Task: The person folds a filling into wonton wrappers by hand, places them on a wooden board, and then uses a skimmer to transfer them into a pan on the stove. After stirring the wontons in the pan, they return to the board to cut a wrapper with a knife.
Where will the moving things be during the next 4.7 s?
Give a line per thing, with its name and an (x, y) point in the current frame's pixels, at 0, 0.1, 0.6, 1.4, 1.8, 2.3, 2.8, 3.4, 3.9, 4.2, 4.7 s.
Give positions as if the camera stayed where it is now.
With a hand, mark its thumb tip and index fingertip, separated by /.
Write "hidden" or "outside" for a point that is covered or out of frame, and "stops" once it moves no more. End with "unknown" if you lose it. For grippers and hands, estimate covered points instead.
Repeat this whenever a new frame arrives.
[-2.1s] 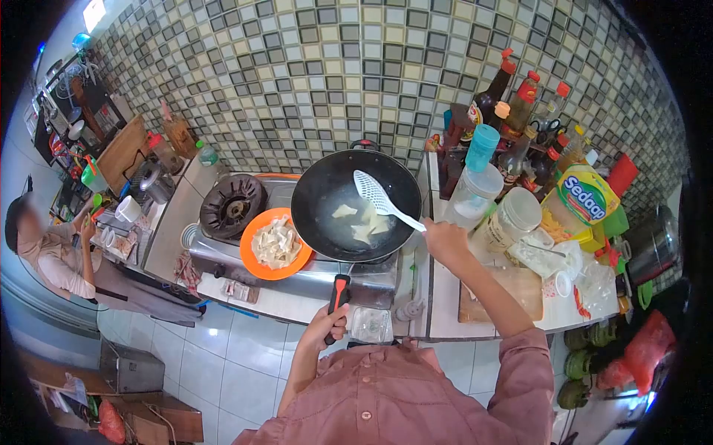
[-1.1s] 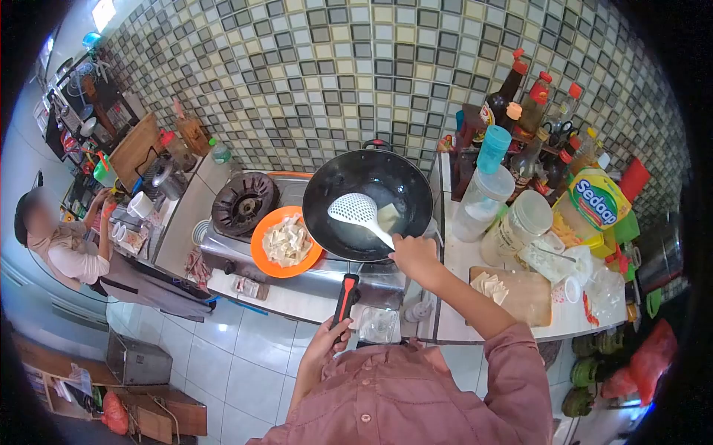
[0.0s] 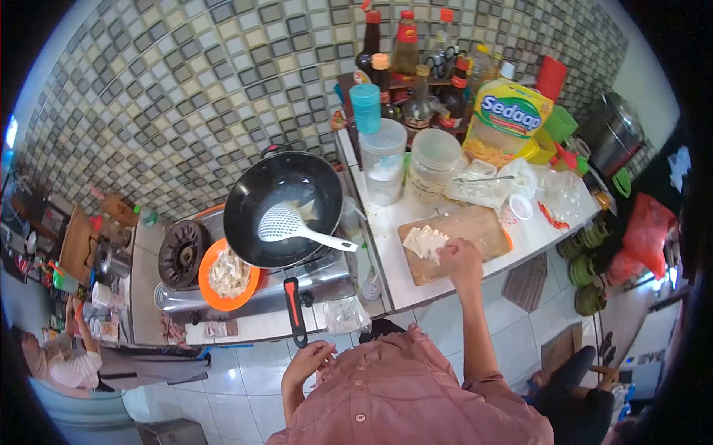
orange-handled knife: (507, 237) (507, 237) (507, 237) (507, 237) (507, 237) (507, 237) (503, 223) (502, 226) stops
folded triangular wonton: (438, 245) (438, 245) (457, 241) (472, 239) (444, 236) (449, 236) (444, 240) stops
flat wonton wrapper sheet: hidden hidden hidden hidden hidden hidden hidden hidden hidden (344, 311) (374, 310)
left hand: (333, 348)/(335, 355) (347, 353)/(342, 356) (418, 291)/(414, 287) (482, 240)/(481, 244) (460, 232)/(457, 234) (473, 228)/(468, 242) (461, 271)/(466, 271) (373, 321)/(370, 318) (362, 312)/(355, 306) (360, 314)/(352, 309) (366, 312)/(361, 317)
right hand: (445, 250)/(455, 247) (441, 250)/(451, 249) (462, 244)/(467, 244) (523, 243)/(519, 241) (581, 204)/(581, 206) (551, 206)/(554, 196) (515, 241)/(516, 232) (508, 239)/(512, 230) (516, 247)/(523, 244) (515, 252)/(520, 249) (510, 245)/(516, 240)

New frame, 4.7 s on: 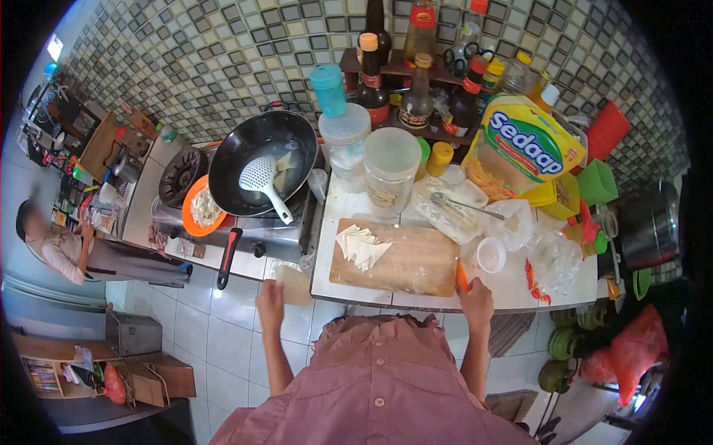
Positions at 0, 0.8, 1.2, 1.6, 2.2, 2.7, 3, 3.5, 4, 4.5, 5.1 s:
orange-handled knife: (460, 269) (467, 281) (469, 281) (470, 284) (468, 285) (469, 290) (476, 299) (477, 309) (443, 294) stops
flat wonton wrapper sheet: (293, 285) (427, 266) (425, 265) (426, 265) (425, 264) (426, 267) (426, 268) (426, 268) (424, 263) (419, 260) (419, 260)
left hand: (281, 284)/(278, 286) (415, 286)/(414, 266) (425, 295)/(420, 265) (437, 284)/(423, 256) (448, 271)/(437, 243) (454, 285)/(449, 255) (449, 310)/(446, 277) (403, 300)/(414, 284) (410, 293)/(412, 277) (413, 285)/(414, 265) (422, 283)/(421, 255)
right hand: (459, 291)/(471, 289) (461, 307)/(469, 305) (466, 300)/(471, 303) (467, 307)/(474, 307) (466, 309)/(475, 306) (468, 312)/(478, 308) (475, 320)/(484, 315) (476, 330)/(483, 325) (443, 322)/(453, 317) (439, 322)/(449, 318) (438, 316)/(448, 313)

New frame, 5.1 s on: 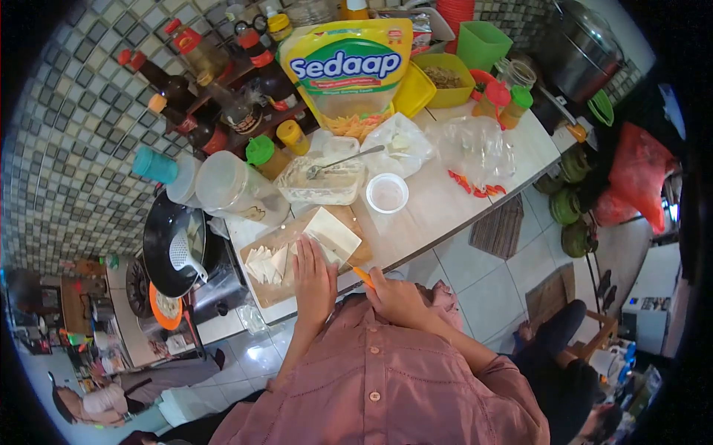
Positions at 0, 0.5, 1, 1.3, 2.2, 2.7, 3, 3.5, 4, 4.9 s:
orange-handled knife: (350, 265) (351, 266) (351, 266) (354, 269) (358, 272) (352, 267) (340, 257) (333, 250) (358, 270) (372, 280)
right hand: (366, 287)/(376, 277) (361, 290)/(375, 287) (361, 286)/(376, 283) (363, 288)/(378, 285) (367, 289)/(382, 287) (361, 285)/(377, 283) (349, 275)/(365, 274) (341, 271)/(358, 269) (368, 289)/(384, 287) (384, 301)/(399, 299)

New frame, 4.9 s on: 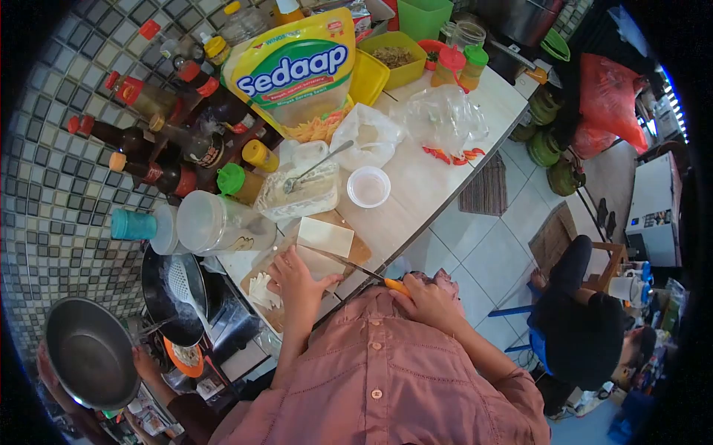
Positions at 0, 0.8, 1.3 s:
left hand: (338, 277)/(290, 248) (337, 270)/(311, 258) (321, 278)/(311, 270)

